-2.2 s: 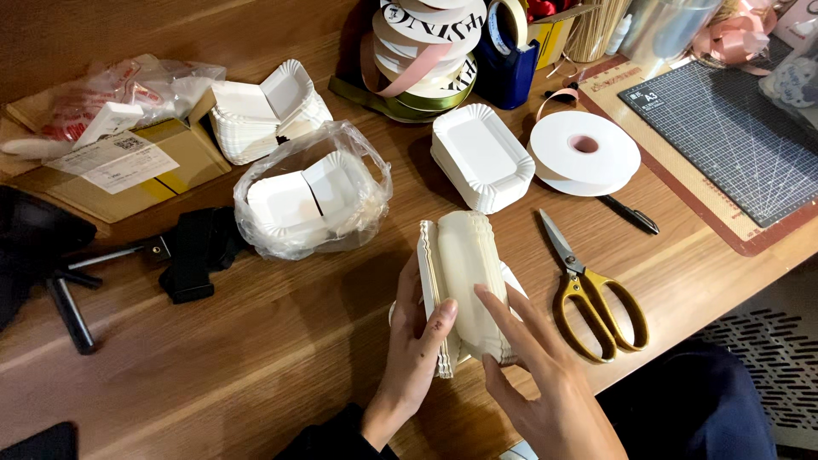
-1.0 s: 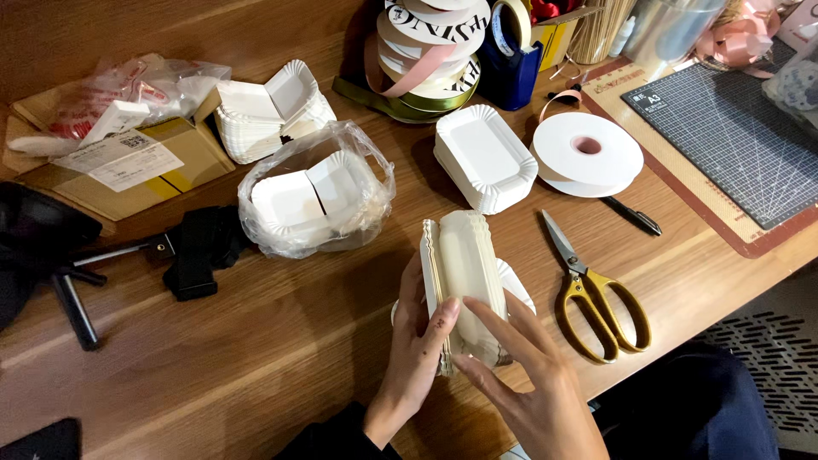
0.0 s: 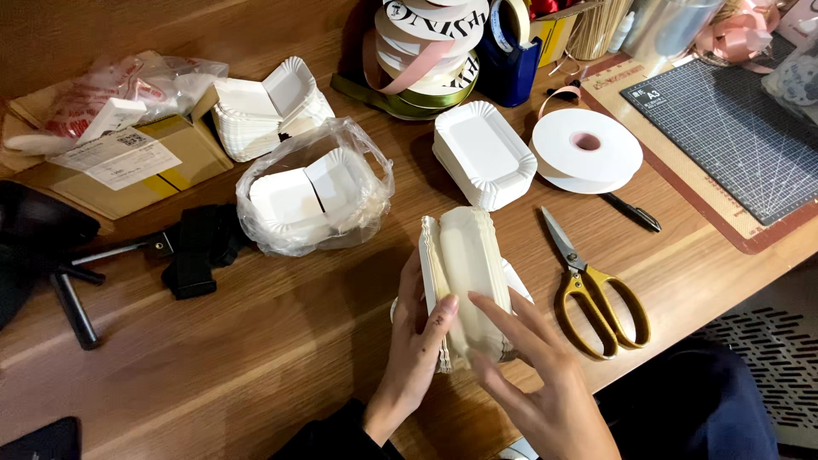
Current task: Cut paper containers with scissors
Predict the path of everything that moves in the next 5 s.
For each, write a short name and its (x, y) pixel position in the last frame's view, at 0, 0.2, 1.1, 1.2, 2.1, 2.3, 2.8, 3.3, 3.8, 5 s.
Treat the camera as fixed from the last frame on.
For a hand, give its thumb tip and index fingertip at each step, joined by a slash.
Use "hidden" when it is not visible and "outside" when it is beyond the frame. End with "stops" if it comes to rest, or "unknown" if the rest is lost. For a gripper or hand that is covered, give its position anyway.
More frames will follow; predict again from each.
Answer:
right hand: (471, 359)/(469, 296) (490, 352)/(480, 292) (472, 361)/(478, 284) (464, 369)/(479, 284) (457, 364)/(476, 282) (454, 363)/(475, 280) (479, 349)/(480, 280) (495, 351)/(479, 295) (474, 361)/(480, 290) (460, 365)/(472, 292)

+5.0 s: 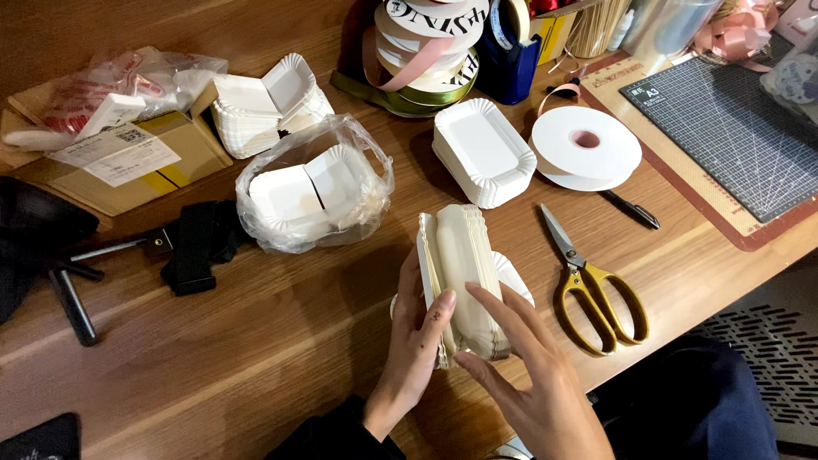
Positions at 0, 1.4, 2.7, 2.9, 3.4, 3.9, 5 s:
right hand: (460, 360)/(472, 287) (469, 357)/(477, 289) (453, 358)/(465, 294) (460, 359)/(469, 294) (483, 349)/(468, 303) (486, 343)/(471, 302) (452, 360)/(459, 309)

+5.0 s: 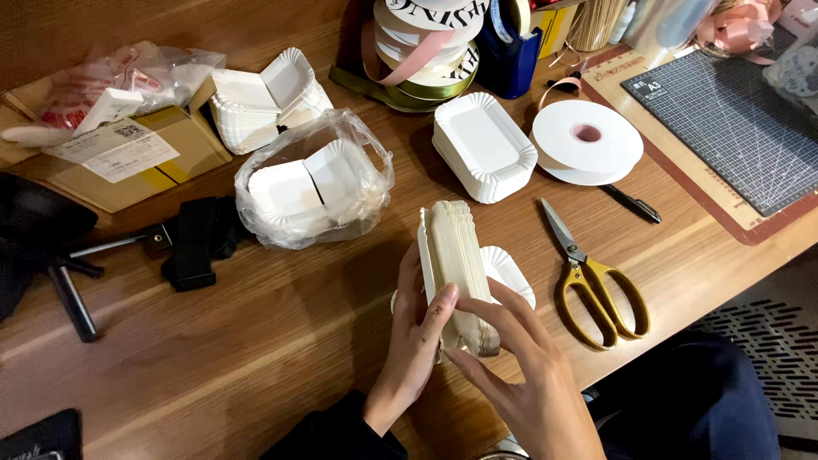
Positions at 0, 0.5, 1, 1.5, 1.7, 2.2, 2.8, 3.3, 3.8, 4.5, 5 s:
right hand: (452, 354)/(459, 303) (467, 355)/(462, 302) (477, 335)/(466, 300) (485, 333)/(469, 295) (472, 342)/(462, 300) (454, 351)/(459, 302) (489, 336)/(471, 299) (480, 333)/(469, 304) (452, 358)/(463, 301) (477, 345)/(465, 298) (469, 343)/(468, 302)

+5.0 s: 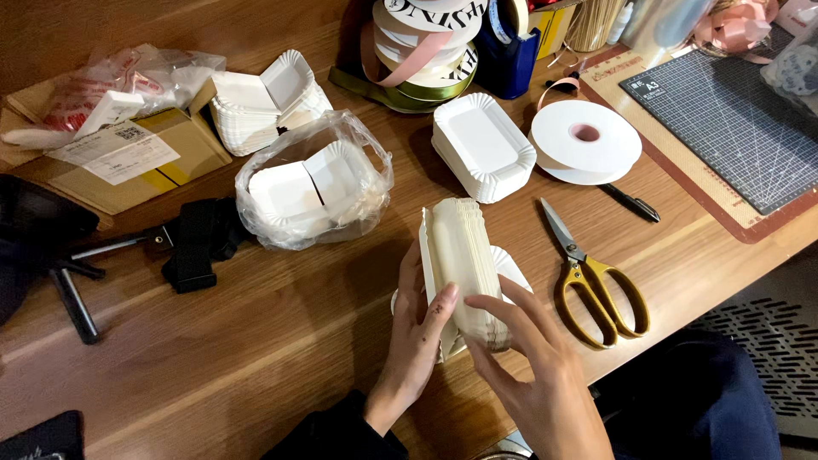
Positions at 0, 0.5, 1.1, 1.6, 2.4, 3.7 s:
stack of white paper trays: (461, 273) (462, 273) (456, 276) (476, 271) (455, 286) (254, 369)
left hand: (450, 287)/(426, 230) (450, 285)/(424, 233) (447, 287)/(430, 232) (454, 286)/(439, 232) (441, 318)/(409, 238) (240, 373)/(248, 362)
right hand: (470, 342)/(468, 301) (481, 334)/(468, 300) (452, 357)/(454, 299) (500, 339)/(488, 275) (469, 356)/(483, 285) (559, 395)/(552, 364)

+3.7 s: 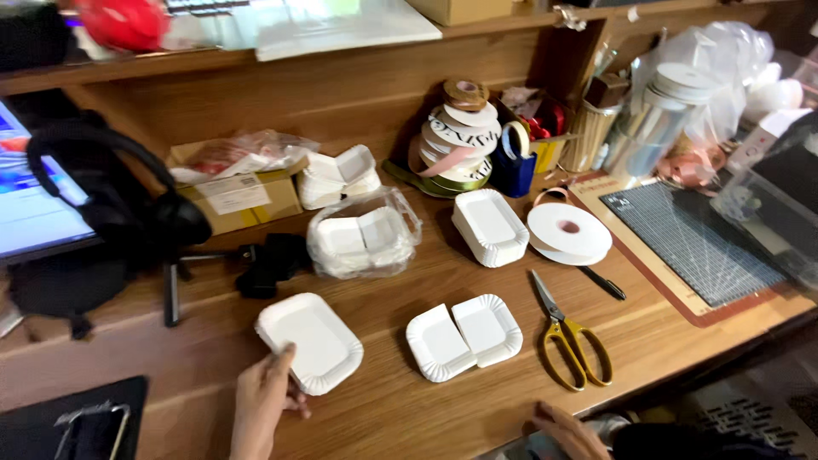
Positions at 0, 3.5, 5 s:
stack of white paper trays: (309, 341) (333, 336) (333, 336)
left hand: (293, 349)/(294, 351) (510, 440)/(475, 355) (492, 374)/(487, 296)

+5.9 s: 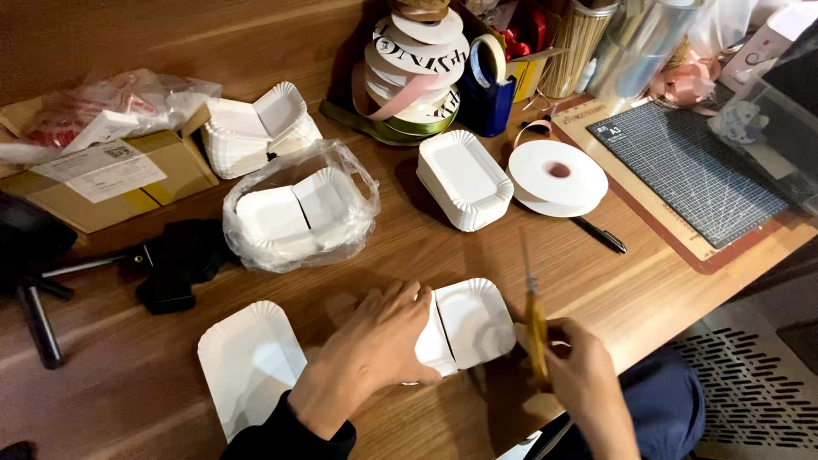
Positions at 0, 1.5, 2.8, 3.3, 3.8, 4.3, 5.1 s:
stack of white paper trays: (254, 371) (254, 371) (254, 371) (254, 371) (254, 371) (302, 375) (294, 330)
gold-handled scissors: (534, 313) (516, 304) (530, 300) (538, 294) (544, 294) (559, 289) (566, 306)
left hand: (433, 384)/(428, 291) (384, 308)/(384, 328) (461, 371)/(455, 289) (463, 370)/(457, 284) (253, 298)/(200, 331) (350, 337)/(305, 298) outside
right hand: (521, 331)/(530, 338) (509, 329)/(533, 341) (526, 326)/(536, 329) (536, 320)/(545, 332) (541, 319)/(551, 333) (556, 315)/(556, 325) (567, 333)/(566, 335)

